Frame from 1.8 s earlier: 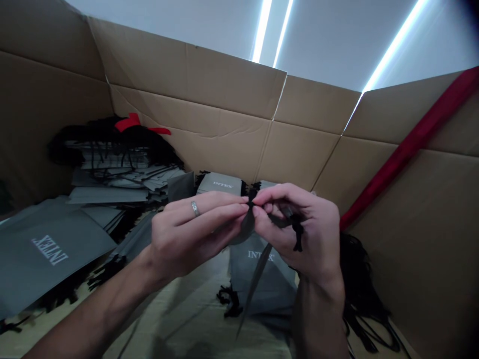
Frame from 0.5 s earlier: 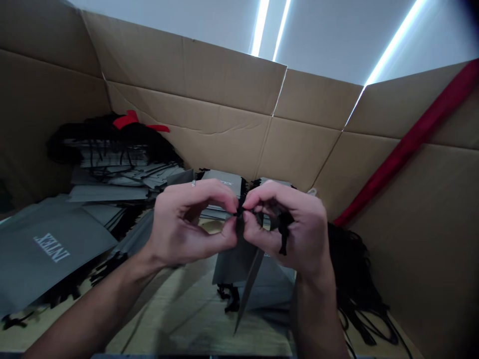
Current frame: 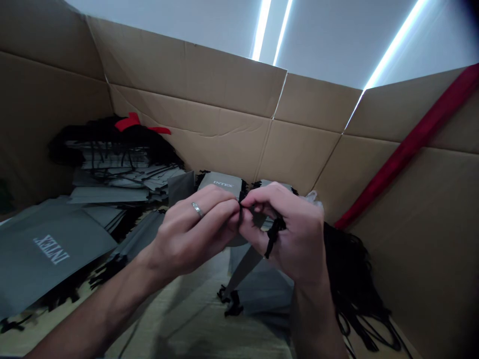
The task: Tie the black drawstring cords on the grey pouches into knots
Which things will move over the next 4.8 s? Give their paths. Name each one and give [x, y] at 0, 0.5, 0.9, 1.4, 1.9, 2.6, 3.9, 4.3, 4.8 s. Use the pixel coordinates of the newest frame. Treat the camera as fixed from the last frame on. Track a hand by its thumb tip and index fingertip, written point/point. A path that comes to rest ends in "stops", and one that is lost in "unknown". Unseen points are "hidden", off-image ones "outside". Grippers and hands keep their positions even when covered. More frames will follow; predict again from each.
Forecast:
grey INTEX drawstring pouch: [237, 240] [231, 265] [228, 259] [231, 221] [218, 255] [216, 257] [198, 284] [202, 288] [218, 287]
grey INTEX drawstring pouch: [244, 269] [249, 289] [248, 280] [259, 259] [256, 285] [270, 294] [273, 302] [266, 296] [264, 258]
left hand: [240, 214]/[242, 217] [230, 226]/[236, 227] [237, 218]/[239, 209] [239, 206]/[244, 201] [238, 216]/[244, 217] [235, 218]/[236, 228] [234, 220]/[240, 223] [242, 222]/[233, 239] [244, 216]/[236, 236]
right hand: [245, 213]/[242, 211] [244, 224]/[241, 223] [249, 217]/[248, 212] [256, 213]/[257, 203] [252, 221]/[246, 217] [237, 231]/[245, 219] [241, 231]/[251, 217] [228, 238]/[241, 222] [239, 221]/[231, 213]

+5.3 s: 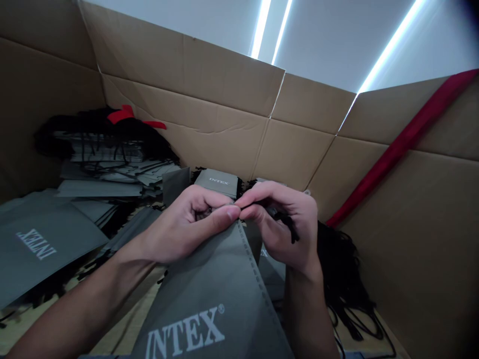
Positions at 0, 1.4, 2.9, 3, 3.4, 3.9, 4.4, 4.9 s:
grey INTEX drawstring pouch: [206, 299] [195, 275] [189, 244] [189, 247] [197, 246] [202, 254] [197, 261] [197, 256]
grey INTEX drawstring pouch: [254, 241] [234, 291] [222, 288] [217, 288] [223, 287] [225, 290] [252, 280] [257, 280]
left hand: [250, 219]/[217, 238] [207, 171]/[216, 190] unknown
right hand: [229, 214]/[235, 212] [210, 212]/[227, 230] [204, 214]/[210, 206] [205, 213]/[212, 207] [210, 203]/[217, 211] [220, 203]/[224, 209] [240, 194]/[241, 184] [238, 189]/[248, 194]

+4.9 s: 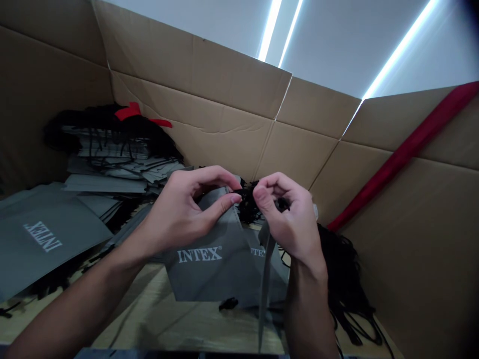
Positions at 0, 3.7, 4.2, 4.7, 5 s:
grey INTEX drawstring pouch: [206, 253] [249, 231] [250, 230] [251, 219] [280, 212]
grey INTEX drawstring pouch: [265, 279] [294, 268] [294, 268] [288, 258] [290, 223]
right hand: [248, 190]/[255, 195] [289, 179]/[297, 190] [289, 179]/[298, 188] [340, 165]/[338, 178] [345, 167]/[342, 180]

